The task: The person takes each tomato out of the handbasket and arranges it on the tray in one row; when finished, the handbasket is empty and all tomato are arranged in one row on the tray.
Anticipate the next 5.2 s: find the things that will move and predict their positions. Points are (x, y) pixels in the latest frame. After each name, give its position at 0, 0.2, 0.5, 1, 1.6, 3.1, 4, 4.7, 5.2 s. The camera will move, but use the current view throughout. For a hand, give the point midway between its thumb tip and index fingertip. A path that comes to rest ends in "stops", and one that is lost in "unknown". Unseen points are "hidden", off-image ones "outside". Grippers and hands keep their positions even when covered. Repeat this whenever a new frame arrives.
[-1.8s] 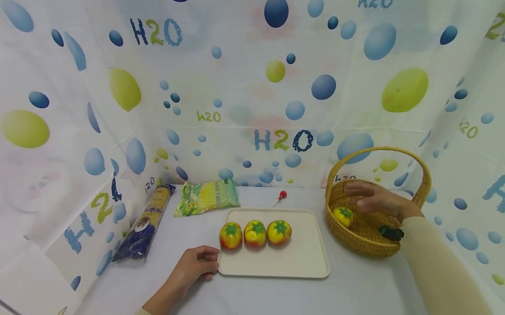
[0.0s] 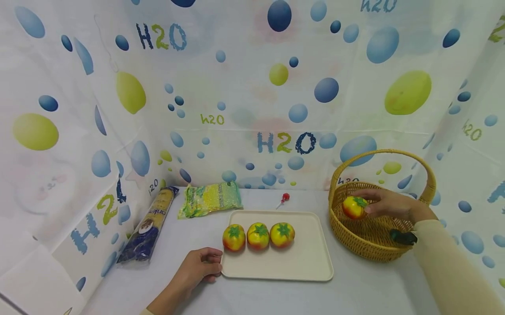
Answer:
yellow-red tomato with green top: (354, 207) (358, 204) (358, 202) (352, 207) (332, 211) (308, 232) (306, 235) stops
right hand: (351, 204) (356, 201) (357, 198) (349, 201) (328, 204) (301, 227) (301, 229) (299, 220) (300, 214)

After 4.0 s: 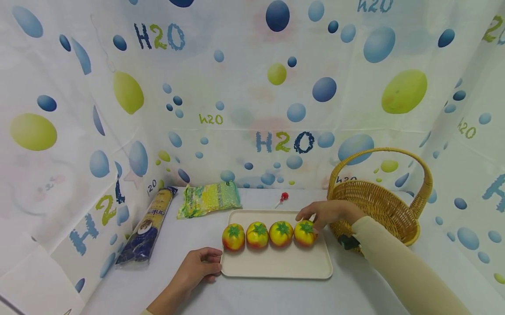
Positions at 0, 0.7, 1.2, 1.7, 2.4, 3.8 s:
right hand: (300, 227) (298, 218) (299, 213) (304, 209) (330, 206) (328, 227)

